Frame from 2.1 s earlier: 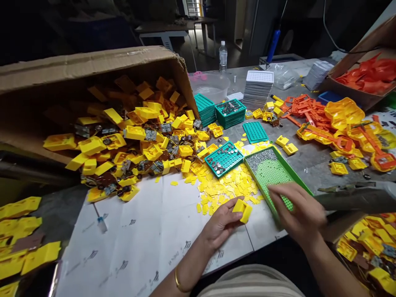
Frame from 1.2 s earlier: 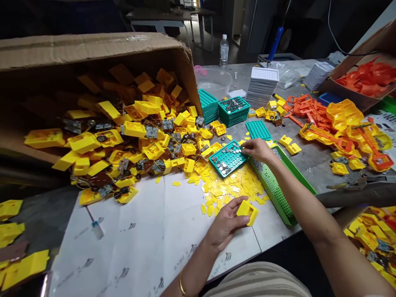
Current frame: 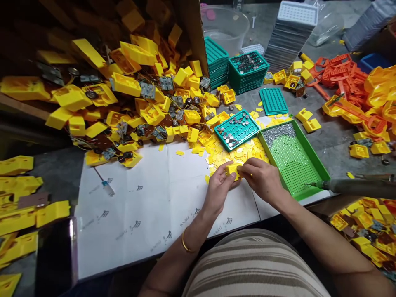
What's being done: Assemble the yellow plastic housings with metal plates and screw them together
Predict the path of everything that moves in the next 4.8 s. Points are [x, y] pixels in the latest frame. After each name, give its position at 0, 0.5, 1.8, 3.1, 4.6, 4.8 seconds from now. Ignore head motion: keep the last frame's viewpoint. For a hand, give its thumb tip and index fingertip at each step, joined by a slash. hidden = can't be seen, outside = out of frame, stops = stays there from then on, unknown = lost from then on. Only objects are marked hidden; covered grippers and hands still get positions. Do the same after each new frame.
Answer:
yellow plastic housing: [235, 172] [236, 171] [234, 174] [234, 166] [241, 171] [278, 167]
button cell batteries: [238, 169] [240, 163] hidden [236, 161] [242, 168] [280, 164]
left hand: [239, 172]/[234, 163] [236, 171]/[234, 162] [240, 172]/[238, 164] [232, 168]/[233, 158] [245, 171]/[240, 162] [281, 170]/[272, 160]
right hand: [240, 170]/[239, 173] [240, 158]/[241, 158] [241, 173]/[242, 175] [243, 173]/[241, 166] [287, 192]/[288, 182] [289, 189]/[284, 182]

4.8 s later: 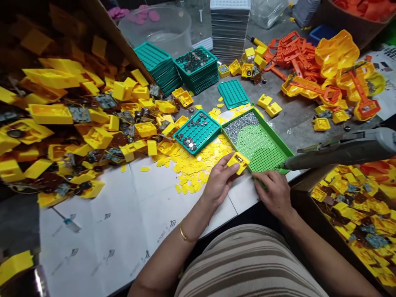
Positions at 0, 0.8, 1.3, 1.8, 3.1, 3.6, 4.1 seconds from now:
yellow plastic housing: [238, 163] [222, 183] [219, 186] [227, 180] [226, 182] [259, 185] [261, 182]
electric screwdriver: [346, 151] [346, 151] [346, 151] [346, 151] [346, 151] [353, 138] [368, 149]
small yellow battery cover: hidden [236, 170] [235, 172] [232, 173] [224, 178] [259, 180] [262, 177]
button cell batteries: [239, 159] [220, 181] [217, 182] [225, 177] hidden hidden hidden
left hand: [238, 166]/[234, 156] [225, 182]/[222, 174] [214, 182]/[220, 176] [221, 177]/[225, 170] [228, 176]/[229, 174] [262, 180]/[263, 178] [265, 178]/[266, 177]
right hand: [258, 180]/[253, 174] [244, 171]/[238, 167] [238, 170]/[240, 169] [234, 173]/[238, 168] [235, 182]/[228, 174] [302, 151]/[303, 136] [316, 151]/[308, 142]

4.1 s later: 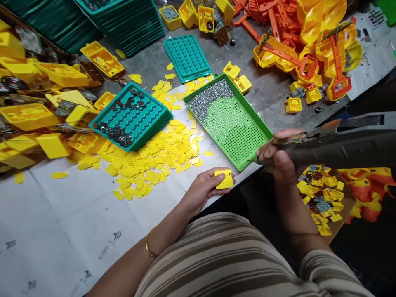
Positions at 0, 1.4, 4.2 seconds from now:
electric screwdriver: [334, 147] [308, 183] hidden
left hand: [227, 175]/[230, 171] [227, 175]/[230, 172] outside/[17, 177]
right hand: [276, 151]/[272, 135] [270, 199]/[266, 176] [198, 199]/[194, 190]

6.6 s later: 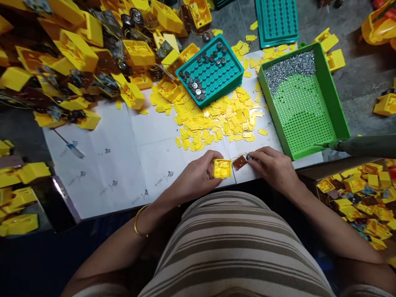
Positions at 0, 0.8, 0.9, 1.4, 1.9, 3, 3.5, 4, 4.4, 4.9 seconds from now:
yellow plastic housing: [222, 168] [229, 161] [229, 161] [232, 165] [233, 164] [232, 181] [232, 174] [230, 162] [229, 161] [227, 161]
small circuit board with metal plates: [239, 163] [241, 157] [242, 149] [243, 151] [244, 155] [240, 163] [244, 156] [234, 174] [232, 178] [234, 179]
small round speaker: [249, 157] [247, 154] [238, 162] [237, 168] [238, 168] [231, 187] [232, 179] [232, 171] [232, 163] [232, 163]
left hand: [221, 178]/[222, 163] [233, 172]/[230, 157] [235, 174]/[228, 154] [240, 180]/[237, 157] [240, 178]/[234, 160] [243, 176]/[242, 179] [238, 172]/[241, 170] [232, 161]/[239, 151] [229, 160]/[236, 147] [234, 161]/[234, 146]
right hand: [250, 160]/[247, 156] [248, 159]/[247, 154] [242, 164]/[240, 158] [241, 170]/[239, 169] [244, 169]/[244, 173] [244, 167]/[237, 157] [241, 156]/[236, 150] [243, 169]/[233, 165] [245, 184]/[230, 178] [245, 184]/[232, 181]

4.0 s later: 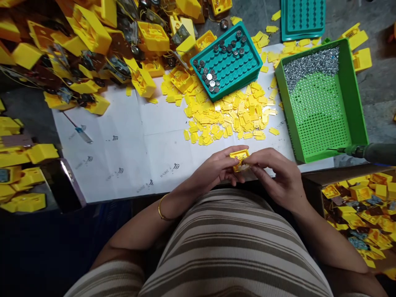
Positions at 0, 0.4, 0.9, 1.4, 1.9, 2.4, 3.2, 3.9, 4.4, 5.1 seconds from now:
small circuit board with metal plates: [245, 172] [242, 176] [243, 177] [251, 170] [252, 163] [247, 169] [239, 171] [231, 174] [234, 171] [233, 168]
small round speaker: [242, 168] [244, 161] [243, 160] [243, 158] [242, 160] [241, 157] [242, 162] [239, 164] [240, 164] hidden
left hand: [242, 159]/[249, 149] [241, 157]/[247, 144] [245, 159]/[245, 144] [243, 165]/[245, 141] [241, 168]/[247, 144] [235, 164]/[242, 139] [239, 165]/[247, 147] [236, 165]/[245, 149] [232, 162]/[240, 149] [232, 158]/[245, 149]
right hand: [254, 167]/[244, 163] [255, 183]/[241, 176] [254, 183]/[242, 179] [252, 180]/[253, 166] [254, 172]/[258, 147] [256, 175]/[249, 172] [251, 178]/[239, 172] [243, 185]/[229, 177] [246, 174]/[239, 169] [244, 177]/[240, 179]

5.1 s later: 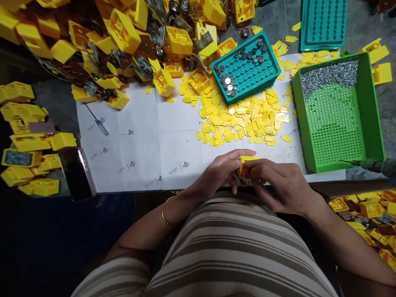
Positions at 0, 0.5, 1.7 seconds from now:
yellow plastic housing: [247, 164] [250, 165] [277, 169]
small circuit board with metal plates: [245, 171] [250, 170] [277, 170]
left hand: [245, 161]/[256, 154] [247, 160]/[256, 152] [288, 172]/[280, 163]
right hand: [256, 181]/[252, 183] [259, 170]/[256, 170] unknown

